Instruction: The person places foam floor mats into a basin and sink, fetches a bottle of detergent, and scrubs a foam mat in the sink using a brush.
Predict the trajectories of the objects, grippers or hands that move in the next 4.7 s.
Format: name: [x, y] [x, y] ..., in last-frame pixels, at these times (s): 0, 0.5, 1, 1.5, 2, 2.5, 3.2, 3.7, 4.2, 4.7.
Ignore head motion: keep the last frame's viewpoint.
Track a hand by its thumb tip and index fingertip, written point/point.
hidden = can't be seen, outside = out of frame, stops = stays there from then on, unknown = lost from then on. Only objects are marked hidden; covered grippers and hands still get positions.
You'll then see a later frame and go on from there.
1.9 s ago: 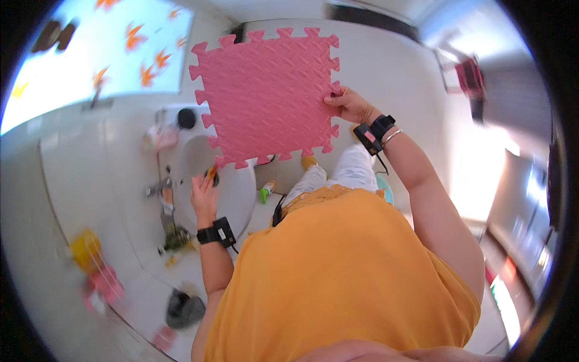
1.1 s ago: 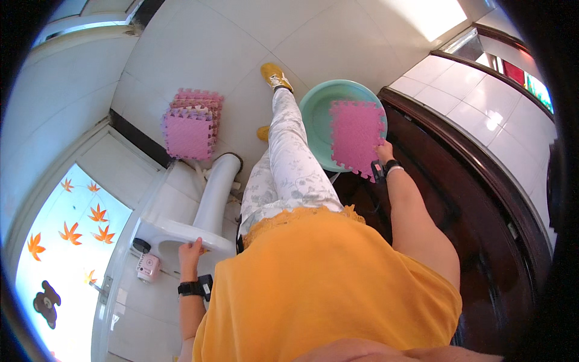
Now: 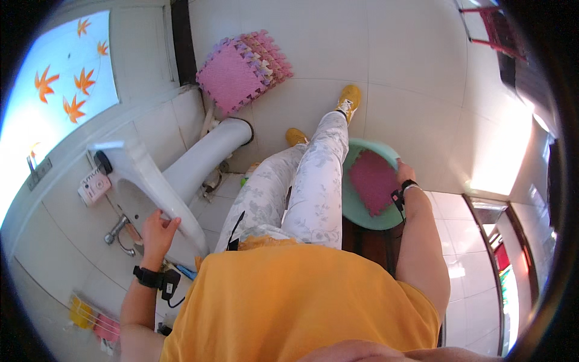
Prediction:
pink foam mat: [373, 182] [324, 32] [136, 41] stops
teal plastic basin: [373, 184] [368, 40] [56, 196] stops
pink foam mat: [228, 78] [228, 78] [228, 78] [228, 78] [167, 85] [122, 94] [62, 291] [76, 284] [78, 273] [78, 290]
chrome faucet handle: [111, 235] [111, 235] [111, 235] [111, 235] [111, 235] [111, 235] [111, 235] [93, 241] [71, 247] [44, 255]
left hand: [177, 222]/[167, 215] [125, 201]/[117, 190] [105, 164]/[99, 157] [103, 174]/[98, 170] [107, 187]/[103, 184] [94, 193]/[90, 189] [70, 301]/[68, 290] [90, 294]/[85, 283] [96, 282]/[92, 276] [93, 296]/[89, 289]
right hand: [399, 169]/[399, 159] [395, 72]/[400, 70] [240, 17]/[243, 19] [172, 73]/[175, 71] [179, 85]/[184, 78] [124, 88]/[125, 87] [47, 305]/[44, 283] [63, 288]/[61, 282] [61, 274]/[59, 270] [52, 284]/[47, 282]

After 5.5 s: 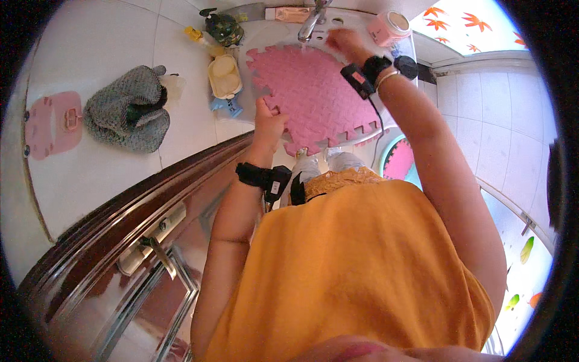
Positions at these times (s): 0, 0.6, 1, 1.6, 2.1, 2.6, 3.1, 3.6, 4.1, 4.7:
pink foam mat: [312, 98] [304, 98] [310, 92] [331, 90] [315, 97] [316, 98] [323, 106] [332, 66] [323, 59] [315, 55]
yellow scrub brush: hidden hidden [337, 73] [351, 57] [312, 63] [317, 71] [354, 61] [365, 31] [342, 41] [335, 50]
left hand: [284, 118]/[273, 99] [282, 116]/[274, 101] [282, 109]/[269, 85] [300, 110]/[293, 96] [286, 109]/[273, 95] [282, 100]/[277, 95] [279, 121]/[272, 97] [288, 74]/[282, 62] [282, 64]/[277, 55] [278, 66]/[267, 57]
right hand: [317, 39]/[318, 38] [322, 84]/[315, 70] [348, 82]/[350, 76] [370, 75]/[363, 61] [337, 83]/[325, 66] [333, 87]/[326, 70] [358, 81]/[355, 77] [378, 54]/[375, 42] [361, 51]/[360, 47] [354, 63]/[350, 52]

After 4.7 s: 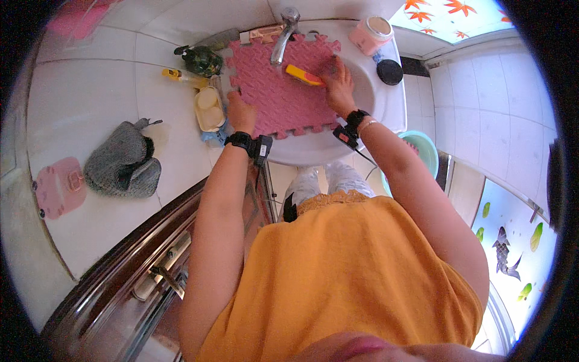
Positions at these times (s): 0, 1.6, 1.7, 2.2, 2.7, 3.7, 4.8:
pink foam mat: [285, 85] [293, 107] [300, 115] [293, 141] [286, 135] [294, 131] [302, 135]
yellow scrub brush: [305, 76] [329, 114] [335, 116] [325, 130] [321, 119] [340, 108] [353, 115]
black round lid: [389, 71] [389, 71] [389, 71] [389, 71] [389, 71] [389, 71] [384, 29]
left hand: [247, 103]/[237, 94] [268, 144]/[243, 123] [274, 151]/[248, 131] [265, 169]/[241, 151] [266, 161]/[235, 141] [269, 159]/[241, 143] [265, 160]/[242, 147]
right hand: [326, 88]/[321, 76] [346, 124]/[344, 115] [354, 122]/[354, 116] [346, 136]/[346, 130] [334, 130]/[329, 123] [351, 125]/[348, 115] [399, 47]/[399, 20]

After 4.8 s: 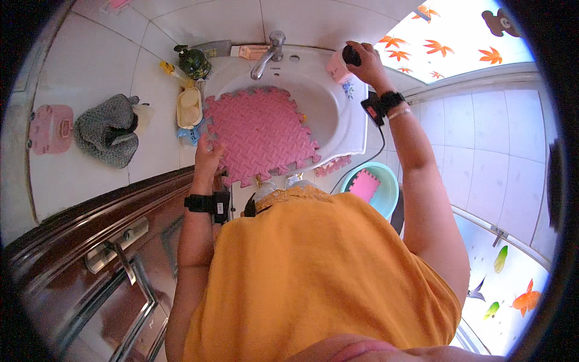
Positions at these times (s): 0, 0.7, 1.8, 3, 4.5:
pink foam mat: [260, 134] [243, 147] [243, 147] [192, 162] [449, 300]
pink jar: [339, 66] [296, 95] [231, 131] [150, 96] [461, 299]
black round lid: [351, 56] [318, 84] [233, 140] [147, 84] hidden
glass door with fish stickers: [484, 281] [484, 281] [484, 281] [484, 281] [474, 298]
left hand: [224, 143]/[208, 133] [256, 112]/[273, 95] [180, 160]/[204, 145] [146, 177]/[151, 164] [457, 271]/[457, 271]
right hand: [350, 64]/[351, 41] [297, 111]/[300, 67] [243, 118]/[250, 127] [159, 98]/[141, 81] [462, 295]/[467, 292]

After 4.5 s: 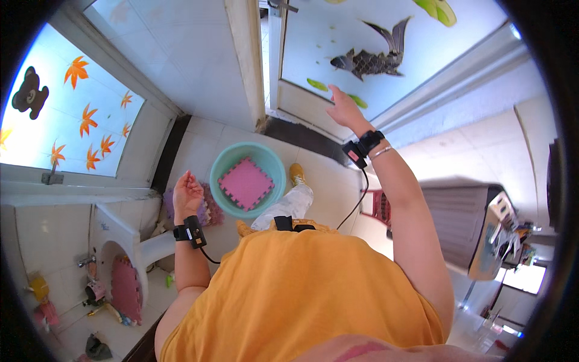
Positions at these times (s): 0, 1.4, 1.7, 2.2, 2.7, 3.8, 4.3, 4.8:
glass door with fish stickers: [366, 59] [401, 93] stops
left hand: [186, 174]/[188, 173] [297, 39]/[300, 39] [262, 5]/[264, 3] outside outside outside outside outside
right hand: [329, 108]/[328, 91] outside outside outside outside unknown

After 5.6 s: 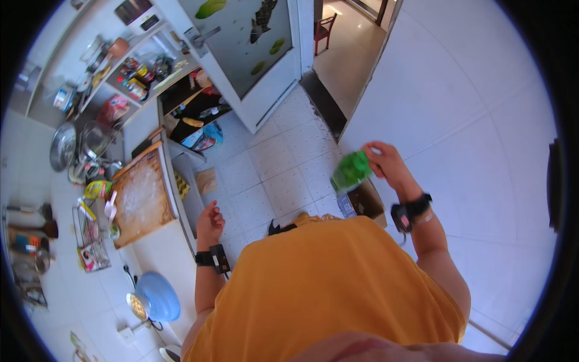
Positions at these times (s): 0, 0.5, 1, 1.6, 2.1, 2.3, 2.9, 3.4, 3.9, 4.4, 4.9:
green detergent bottle: [351, 171] outside outside [430, 9] [475, 41] [491, 60] [506, 95] [506, 98] [504, 103] [506, 107] [506, 107]
left hand: [211, 204]/[214, 204] [254, 5]/[255, 6] outside outside [457, 11]/[457, 12] [471, 22]/[471, 23] [492, 50]/[492, 50] [497, 55]/[496, 56] [496, 60]/[495, 60] [497, 66]/[496, 67] [496, 70]/[495, 71]
right hand: [366, 148]/[362, 151] outside outside [436, 0]/outside [481, 24]/[480, 22] [497, 42]/[495, 40] [516, 76]/[514, 74] [516, 75]/[514, 74] [516, 78]/[514, 76] [501, 73]/[501, 76] [497, 79]/[499, 84]

